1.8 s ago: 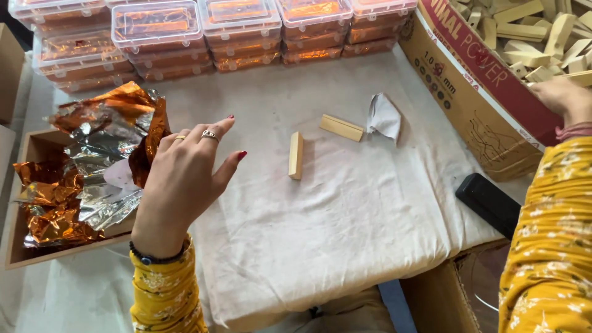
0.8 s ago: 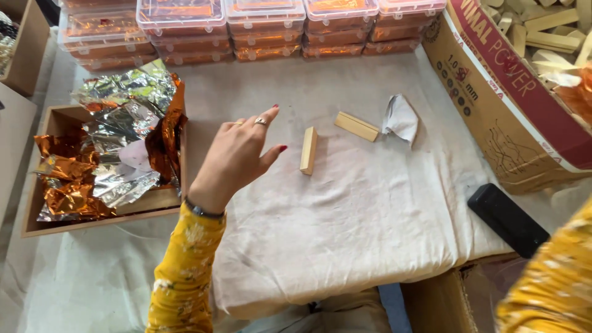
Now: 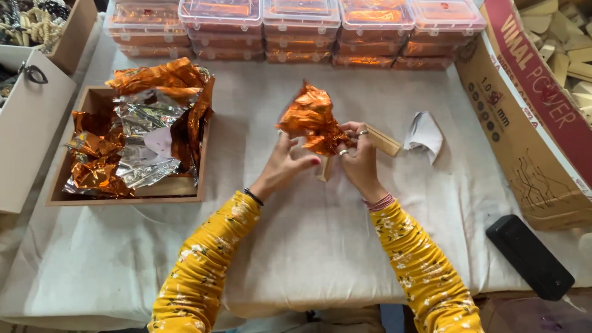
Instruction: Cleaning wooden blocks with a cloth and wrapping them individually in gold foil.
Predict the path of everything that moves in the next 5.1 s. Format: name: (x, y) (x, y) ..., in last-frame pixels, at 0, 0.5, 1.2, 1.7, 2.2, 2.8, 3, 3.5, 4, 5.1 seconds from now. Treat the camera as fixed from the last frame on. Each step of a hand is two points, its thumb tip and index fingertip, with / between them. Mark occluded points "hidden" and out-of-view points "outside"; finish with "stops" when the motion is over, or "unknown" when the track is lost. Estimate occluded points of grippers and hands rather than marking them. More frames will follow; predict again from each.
orange-gold and silver foil sheet: (313, 118) (296, 124) (323, 136) (341, 134) (300, 141) (307, 149) (301, 146) (291, 146) (296, 148) (301, 144)
pale wooden block: (326, 163) (326, 163) (326, 163) (326, 163) hidden hidden hidden (338, 141) (356, 142) (360, 144)
left hand: (316, 156)/(304, 119) (260, 117)/(267, 115) (320, 177)/(307, 119) (311, 145)/(311, 134) (272, 113)/(271, 111) (325, 174)/(309, 131) (315, 184)/(306, 130) (301, 190)/(295, 128) (315, 181)/(298, 130) (328, 192)/(328, 150)
right hand: (340, 144)/(343, 129) (345, 137)/(352, 122) (370, 125)/(372, 120) (386, 135)/(370, 111) (335, 151)/(330, 143) (347, 142)/(347, 141) (367, 143)/(374, 123) (325, 171)/(328, 136) (358, 155)/(372, 148) (369, 136)/(374, 124)

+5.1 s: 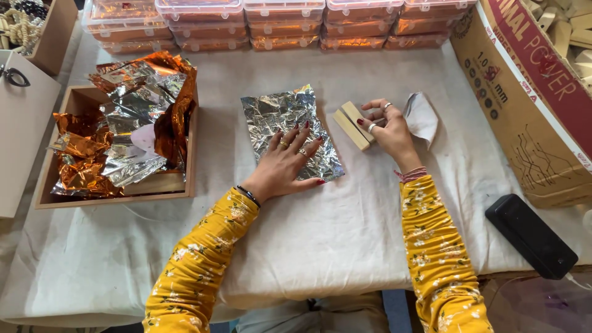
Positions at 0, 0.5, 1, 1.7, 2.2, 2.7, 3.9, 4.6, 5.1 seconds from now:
orange-gold and silver foil sheet: (290, 134) (290, 134) (290, 134) (290, 134) (290, 134) (290, 134) (314, 135) (323, 120) (320, 123)
pale wooden block: (351, 130) (351, 130) (351, 130) (351, 130) (351, 130) (351, 130) (359, 105) (325, 144) (321, 153)
pale wooden block: (358, 120) (361, 116) (356, 118) (370, 116) (379, 108) (358, 117) (386, 123) (328, 163) (311, 159)
left hand: (321, 182)/(319, 139) (321, 182)/(320, 139) (321, 181)/(321, 138) (321, 182)/(320, 138) (322, 182)/(321, 138) (322, 182)/(321, 139) (341, 182)/(337, 147) (304, 178)/(303, 157) (302, 156)/(299, 149)
right hand: (361, 121)/(366, 109) (367, 121)/(356, 111) (338, 141)/(353, 116) (366, 122)/(370, 108) (392, 105)/(389, 99) (367, 116)/(368, 106) (359, 117)/(369, 101) (332, 151)/(328, 133) (331, 163)/(322, 146)

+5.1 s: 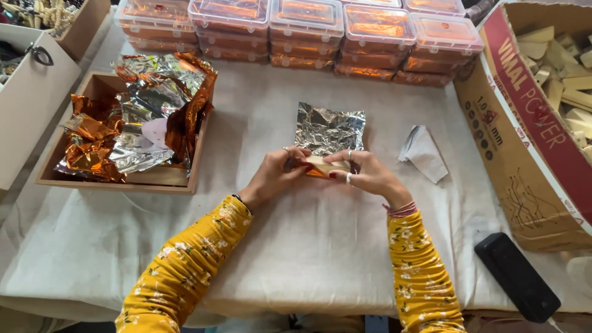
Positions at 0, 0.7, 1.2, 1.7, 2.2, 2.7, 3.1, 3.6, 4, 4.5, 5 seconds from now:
orange-gold and silver foil sheet: (328, 139) (331, 141) (335, 140) (336, 143) (336, 144) (333, 147) (332, 142) (332, 140) (337, 147) (342, 156) (340, 155)
left hand: (306, 168)/(304, 162) (302, 161)/(297, 159) (304, 161)/(302, 159) (303, 159)/(301, 158) (308, 156)/(303, 155) (306, 157)/(303, 157) (306, 156)/(301, 156) (304, 151)/(301, 136) (323, 177)/(325, 159) (320, 172)/(321, 160) (317, 167)/(317, 157)
right hand: (334, 179)/(327, 161) (349, 168)/(347, 162) (350, 170)/(348, 164) (352, 168)/(352, 163) (359, 164)/(359, 163) (374, 135)/(375, 130) (331, 178)/(333, 158) (335, 174)/(333, 155) (337, 177)/(336, 161) (338, 178)/(342, 169) (330, 185)/(336, 163)

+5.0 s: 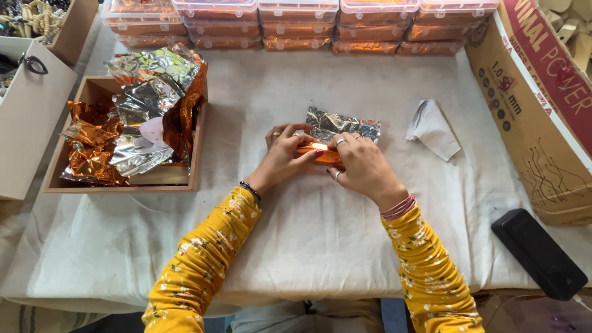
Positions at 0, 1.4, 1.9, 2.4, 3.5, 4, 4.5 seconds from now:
orange-gold and silver foil sheet: (338, 139) (334, 150) (344, 157) (340, 156) (335, 147) (336, 143) (333, 141)
small white cloth: (433, 130) (433, 130) (433, 130) (433, 130) (433, 130) (433, 130) (382, 190)
left hand: (315, 153)/(314, 142) (327, 173)/(327, 145) (323, 173)/(328, 155) (325, 171)/(326, 154) (320, 156)/(322, 142) (319, 152)/(321, 139) (316, 151)/(317, 138)
right hand: (328, 171)/(333, 147) (335, 166)/(334, 147) (354, 141)/(360, 122) (357, 150)/(355, 145) (346, 157)/(347, 143) (398, 122)/(411, 102) (362, 174)/(357, 166)

